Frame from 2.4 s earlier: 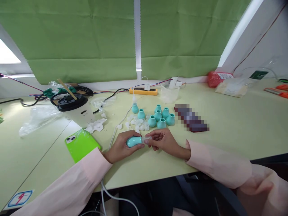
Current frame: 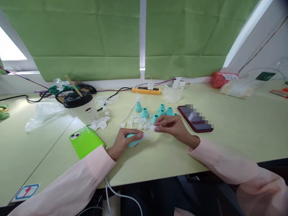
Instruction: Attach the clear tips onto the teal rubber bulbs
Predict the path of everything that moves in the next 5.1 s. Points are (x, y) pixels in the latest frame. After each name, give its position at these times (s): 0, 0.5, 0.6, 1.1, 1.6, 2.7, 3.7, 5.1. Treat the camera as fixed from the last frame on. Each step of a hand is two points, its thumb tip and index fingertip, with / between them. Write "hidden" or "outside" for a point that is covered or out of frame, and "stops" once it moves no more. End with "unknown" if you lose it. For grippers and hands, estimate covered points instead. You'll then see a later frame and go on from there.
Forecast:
teal rubber bulb: (133, 140) (134, 137) (134, 137) (134, 138) (134, 140) (135, 142) (135, 142) (154, 100)
clear plastic connector: (144, 136) (145, 135) (144, 135) (143, 136) (144, 137) (144, 137) (145, 137) (156, 94)
translucent pointed tip: (153, 128) (151, 133) (151, 133) (150, 134) (150, 135) (150, 135) (151, 135) (158, 90)
left hand: (143, 135)/(144, 138) (146, 141)/(146, 133) (146, 140)/(145, 135) (146, 139)/(145, 133) (147, 141)/(147, 135) (144, 141)/(146, 134) (146, 141)/(146, 135) (139, 138)/(144, 132)
right hand: (155, 131)/(155, 126) (155, 137)/(155, 130) (155, 137)/(154, 130) (153, 137)/(152, 130) (153, 139)/(151, 131) (152, 138)/(147, 135) (154, 136)/(152, 139) (158, 89)/(156, 90)

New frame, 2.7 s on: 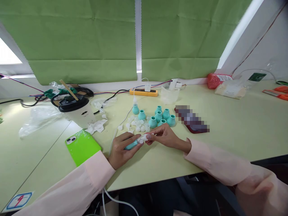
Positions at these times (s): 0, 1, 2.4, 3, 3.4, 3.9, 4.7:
teal rubber bulb: (131, 145) (132, 145) (150, 102) (151, 109) (145, 104) (130, 146) (129, 144)
clear plastic connector: (140, 140) (141, 140) (152, 96) (152, 103) (151, 98) (141, 139) (139, 136)
translucent pointed tip: (146, 137) (147, 138) (154, 92) (152, 99) (154, 95) (147, 135) (145, 131)
left hand: (140, 144)/(142, 137) (142, 144)/(142, 138) (135, 141)/(140, 136) (136, 141)/(142, 135) (136, 140)/(137, 128) (140, 145)/(140, 138) (139, 143)/(139, 135)
right hand: (148, 141)/(143, 138) (150, 139)/(149, 142) (153, 92)/(151, 93) (151, 98)/(151, 100) (156, 94)/(153, 92) (152, 138)/(147, 132) (147, 138)/(144, 128)

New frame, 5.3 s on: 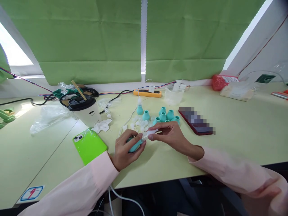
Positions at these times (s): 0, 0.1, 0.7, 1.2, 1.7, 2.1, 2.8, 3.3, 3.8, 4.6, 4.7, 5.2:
teal rubber bulb: (135, 145) (135, 145) (155, 103) (154, 110) stops
clear plastic connector: (145, 136) (145, 136) (158, 97) (155, 104) stops
translucent pointed tip: (152, 132) (152, 132) (160, 93) (155, 100) stops
left hand: (143, 144)/(145, 137) (143, 143)/(145, 137) (140, 141)/(144, 131) (138, 138)/(138, 131) (143, 142)/(149, 131) (139, 139)/(141, 132) (140, 140)/(140, 144) (146, 139)/(147, 141) (145, 138)/(148, 139) (146, 139)/(148, 139) (146, 141)/(149, 141) (147, 148)/(151, 141)
right hand: (150, 139)/(148, 130) (150, 141)/(148, 132) (159, 95)/(158, 91) (155, 103)/(155, 99) (150, 111)/(147, 106) (156, 127)/(154, 131) (152, 145)/(149, 140) (150, 145)/(149, 138) (150, 146)/(149, 138) (150, 147)/(148, 139) (150, 147)/(148, 139) (150, 144)/(148, 137)

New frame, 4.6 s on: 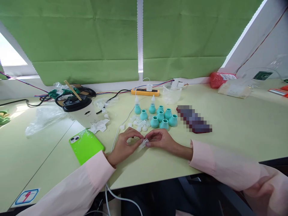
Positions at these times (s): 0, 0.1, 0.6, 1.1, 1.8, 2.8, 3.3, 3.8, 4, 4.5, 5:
teal rubber bulb: (164, 124) (164, 124) (164, 124) (164, 124) (164, 124) (155, 140) (154, 135) (157, 139) (156, 145) (155, 146) (154, 147)
clear plastic connector: (144, 144) (143, 144) (144, 143) (143, 140) (142, 144) (140, 139) (142, 141) (141, 141) (140, 143) (140, 145) (140, 147)
left hand: (143, 139)/(145, 139) (143, 141)/(146, 140) (144, 148)/(148, 140) (144, 145)/(148, 137) (145, 146)/(145, 143) (145, 145)/(144, 135) (146, 146)/(146, 139) (147, 147)/(145, 141) (148, 148)/(142, 148) (147, 148)/(138, 152) (147, 149)/(141, 152)
right hand: (147, 147)/(145, 139) (147, 147)/(145, 139) (147, 144)/(145, 137) (148, 143)/(146, 136) (147, 150)/(144, 141) (154, 141)/(155, 135) (153, 143)/(149, 134) (153, 145)/(147, 134) (152, 153)/(144, 141) (152, 155)/(142, 141) (152, 157)/(142, 144)

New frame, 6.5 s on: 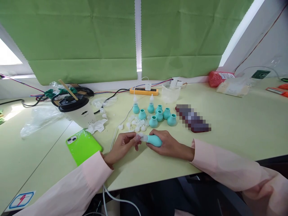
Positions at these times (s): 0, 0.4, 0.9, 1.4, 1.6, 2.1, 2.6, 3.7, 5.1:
clear plastic connector: (143, 138) (141, 140) (141, 142) (142, 146) (142, 147) (143, 148) (145, 136) (143, 140) (145, 138)
left hand: (141, 137)/(143, 144) (144, 141)/(143, 145) (144, 147)/(145, 144) (145, 151)/(147, 146) (146, 153)/(148, 147) (146, 153)/(149, 146) (127, 131)/(130, 130) (133, 130)/(134, 122) (137, 138)/(137, 131)
right hand: (149, 144)/(150, 141) (149, 145)/(149, 141) (149, 150)/(150, 145) (151, 158)/(151, 150) (152, 160)/(151, 152) (153, 160)/(154, 154) (150, 140)/(151, 144) (148, 147)/(148, 147) (148, 144)/(145, 136)

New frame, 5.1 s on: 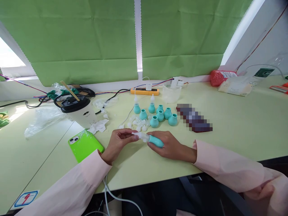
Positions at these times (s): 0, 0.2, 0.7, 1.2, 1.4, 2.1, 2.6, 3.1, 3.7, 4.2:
teal rubber bulb: (156, 142) (156, 142) (157, 143) (156, 143) (156, 143) (155, 142) (154, 145) (152, 142) (160, 130) (169, 101)
clear plastic connector: (146, 138) (146, 138) (146, 140) (146, 142) (146, 142) (145, 139) (144, 141) (144, 138) (155, 125) (176, 95)
translucent pointed tip: (138, 134) (138, 135) (139, 137) (138, 139) (138, 139) (138, 135) (138, 137) (138, 134) (152, 121) (180, 92)
left hand: (138, 138)/(138, 131) (138, 139)/(139, 132) (138, 141)/(140, 134) (139, 143)/(141, 136) (139, 143)/(142, 136) (138, 137)/(141, 135) (139, 139)/(143, 140) (141, 140)/(144, 137) (129, 127)/(131, 129) (127, 136)/(130, 135)
right hand: (149, 144)/(146, 136) (149, 144)/(147, 134) (149, 145)/(146, 140) (148, 146)/(146, 145) (148, 146)/(146, 147) (146, 143)/(144, 143) (146, 146)/(145, 146) (145, 146)/(142, 140) (156, 130)/(156, 126) (172, 99)/(174, 95)

